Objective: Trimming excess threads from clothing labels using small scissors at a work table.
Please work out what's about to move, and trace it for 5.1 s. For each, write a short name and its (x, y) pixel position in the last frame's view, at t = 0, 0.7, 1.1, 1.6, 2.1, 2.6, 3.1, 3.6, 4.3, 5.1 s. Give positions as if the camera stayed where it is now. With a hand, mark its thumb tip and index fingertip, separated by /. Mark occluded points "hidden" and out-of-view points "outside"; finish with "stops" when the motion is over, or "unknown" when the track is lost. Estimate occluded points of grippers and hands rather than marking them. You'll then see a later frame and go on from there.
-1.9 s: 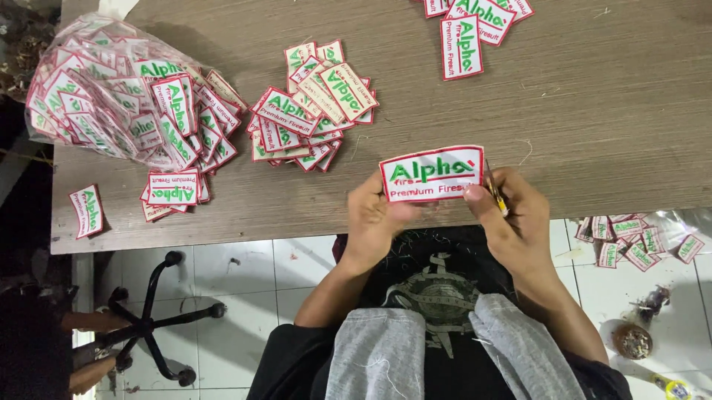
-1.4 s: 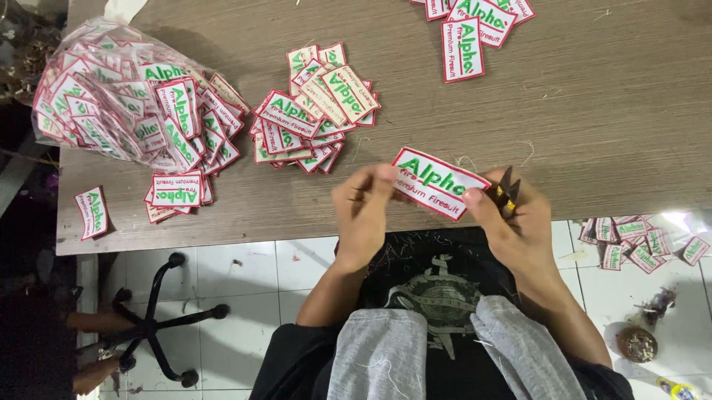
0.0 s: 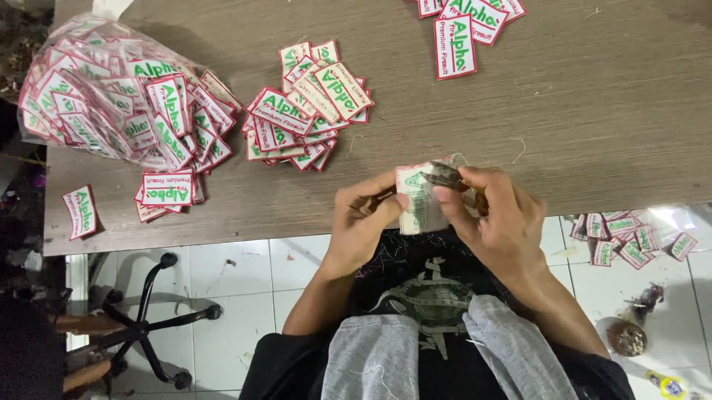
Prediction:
white Alpha label with red border: (423, 199) (435, 199) (430, 189) (415, 149) (386, 171) (382, 175) (387, 177) stops
yellow-handled thread snips: (458, 183) (510, 184) (545, 158) (498, 192) (482, 189) (444, 199) stops
left hand: (412, 198)/(413, 169) (427, 196)/(427, 166) (413, 188)/(414, 182) (412, 180)/(379, 160) (417, 182)/(415, 187) (408, 187)/(400, 198) (413, 191)/(406, 197) (415, 189)/(408, 195) stops
right hand: (447, 187)/(468, 172) (456, 193)/(481, 151) (520, 159)/(487, 158) (467, 176)/(472, 169) (464, 176)/(448, 187) (451, 190)/(442, 222) (452, 190)/(449, 227) (450, 189)/(447, 224) (455, 188)/(455, 228) (454, 191)/(453, 229)

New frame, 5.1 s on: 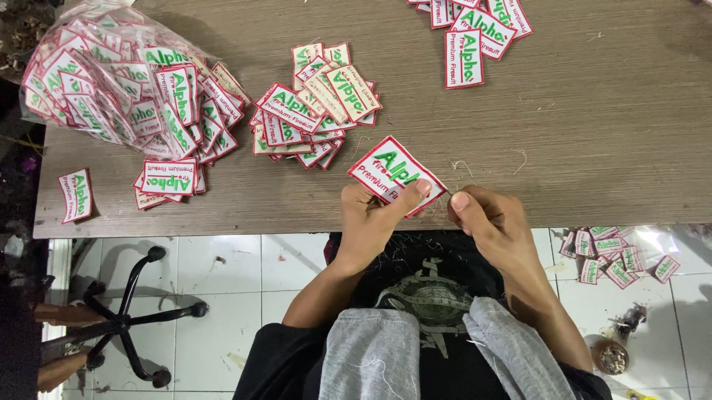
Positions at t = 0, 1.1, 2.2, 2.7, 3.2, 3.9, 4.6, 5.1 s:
white Alpha label with red border: (397, 178) (395, 176) (403, 181) (407, 185) (411, 187) (410, 193) (418, 209) (420, 211)
left hand: (420, 189)/(415, 192) (427, 185)/(421, 191) (434, 191)/(430, 193) (432, 197)/(428, 194) (440, 197)/(434, 197) (413, 190)/(409, 197) (424, 200)/(417, 212) (429, 198)/(423, 210)
right hand: (459, 192)/(456, 230) (459, 190)/(456, 229) (457, 186)/(459, 227) (458, 191)/(454, 230) (458, 189)/(460, 229) (467, 207)/(459, 237) (465, 205)/(444, 231) (468, 210)/(442, 231)

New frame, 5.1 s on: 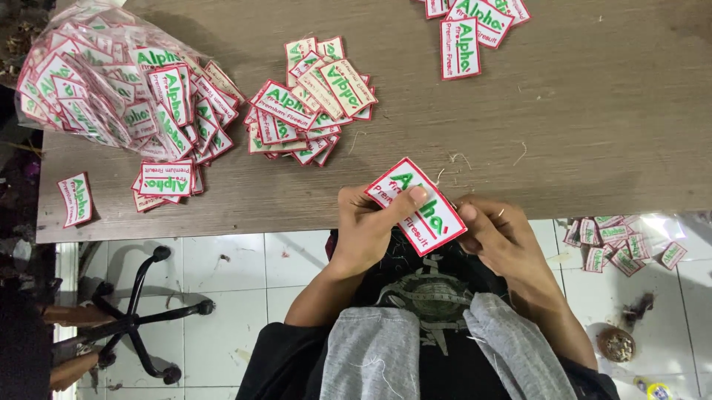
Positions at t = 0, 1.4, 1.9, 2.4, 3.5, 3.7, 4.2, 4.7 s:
white Alpha label with red border: (416, 207) (427, 215) (426, 216) (427, 217) (423, 215) (430, 220) (437, 225) (437, 228)
yellow-handled thread snips: hidden hidden hidden hidden (469, 207) (458, 204) (458, 195) (459, 186)
left hand: (425, 193)/(419, 206) (440, 204)/(435, 208) (440, 204)/(434, 208) (439, 205)/(433, 209) (426, 183)/(419, 178) (434, 189)/(426, 181) (439, 196)/(431, 187) (438, 199)/(434, 189)
right hand: (465, 205)/(439, 226) (465, 197)/(438, 213) (461, 201)/(438, 214) (460, 195)/(438, 216) (484, 197)/(463, 232) (461, 192)/(457, 231) (462, 194)/(438, 223) (474, 184)/(453, 227)

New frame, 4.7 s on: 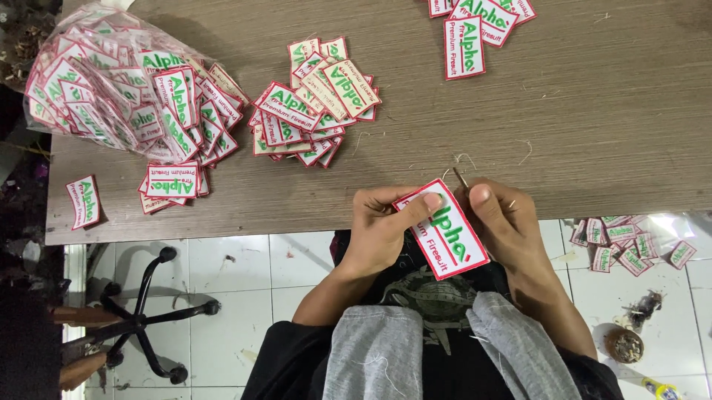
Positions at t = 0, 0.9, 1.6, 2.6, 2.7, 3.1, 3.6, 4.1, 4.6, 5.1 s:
white Alpha label with red border: (443, 229) (419, 241) (420, 240) (448, 225) (451, 226) (455, 229) (457, 193) (457, 140) (456, 140) (435, 156)
yellow-handled thread snips: (465, 187) (495, 208) (486, 211) (466, 198) (466, 200) (477, 196) (515, 205) (516, 161) (516, 159) (528, 157)
left hand: (443, 199)/(440, 190) (438, 219)/(443, 214) (439, 219)/(450, 214) (449, 201)/(447, 188) (452, 201)/(451, 189) (453, 202)/(450, 187) (420, 172)/(417, 159) (447, 192)/(449, 182) (419, 183)/(423, 155) (422, 174)/(423, 164)
right hand: (481, 184)/(459, 227) (481, 213)/(490, 228) (473, 217)/(493, 227) (469, 204)/(458, 219) (465, 201)/(453, 219) (478, 204)/(471, 217) (479, 200)/(485, 207) (479, 156)/(478, 180) (484, 160)/(478, 168) (499, 158)/(489, 161)

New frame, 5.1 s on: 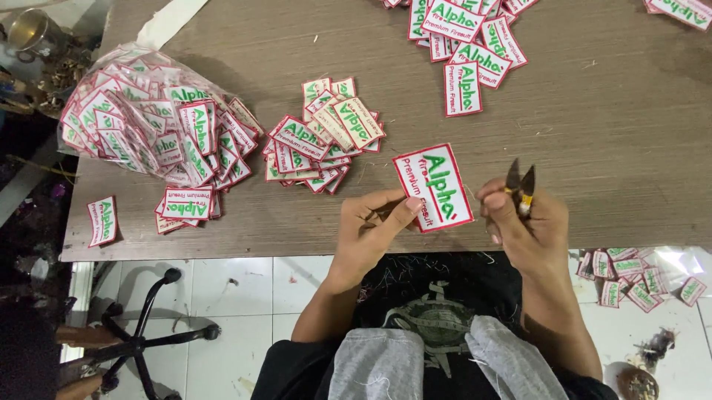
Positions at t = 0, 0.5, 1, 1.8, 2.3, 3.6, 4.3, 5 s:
white Alpha label with red border: (434, 188) (438, 193) (566, 91) hidden hidden hidden hidden hidden
yellow-handled thread snips: (520, 191) (500, 199) (632, 103) (523, 149) (459, 116) (462, 119) (475, 116) (479, 120)
white Alpha label with red border: (358, 122) (358, 122) (358, 122) (358, 122) (408, 129) (438, 135) (437, 124) (440, 127)
left hand: (422, 204)/(423, 195) (425, 207)/(431, 198) (429, 215)/(428, 190) (340, 117)/(318, 127) (399, 106)/(405, 103) (434, 120)/(435, 119) (364, 91)/(390, 112) (400, 100)/(414, 105)
right hand: (493, 191)/(484, 193) (463, 207)/(470, 205) (602, 116)/(593, 127) (504, 148)/(516, 147) (434, 134)/(435, 112) (447, 123)/(462, 122) (448, 115)/(452, 121) (449, 126)/(462, 121)

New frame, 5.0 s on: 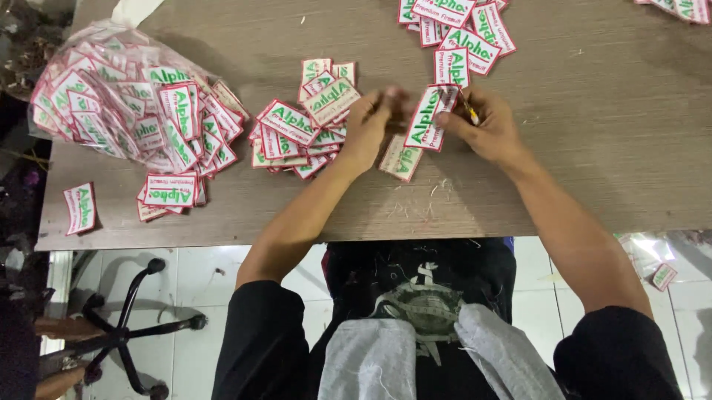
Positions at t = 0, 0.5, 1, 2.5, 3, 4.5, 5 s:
yellow-handled thread snips: (469, 110) (475, 103) (486, 99) (456, 127) (470, 112) (492, 153) (514, 207)
white Alpha label with red border: (431, 117) (422, 123) (425, 128) (416, 145) (430, 145) (409, 163) (436, 197)
left hand: (391, 89)/(405, 94) (419, 121)/(408, 145) (419, 126)/(395, 146) (420, 128)/(412, 147) (415, 118)/(420, 131) (465, 158)/(434, 143) (476, 221)/(468, 207)
right hand: (440, 116)/(452, 110) (458, 91)/(456, 108) (471, 95)/(467, 113) (436, 133)/(444, 138) (451, 112)/(450, 128) (468, 150)/(459, 166) (501, 201)/(491, 204)

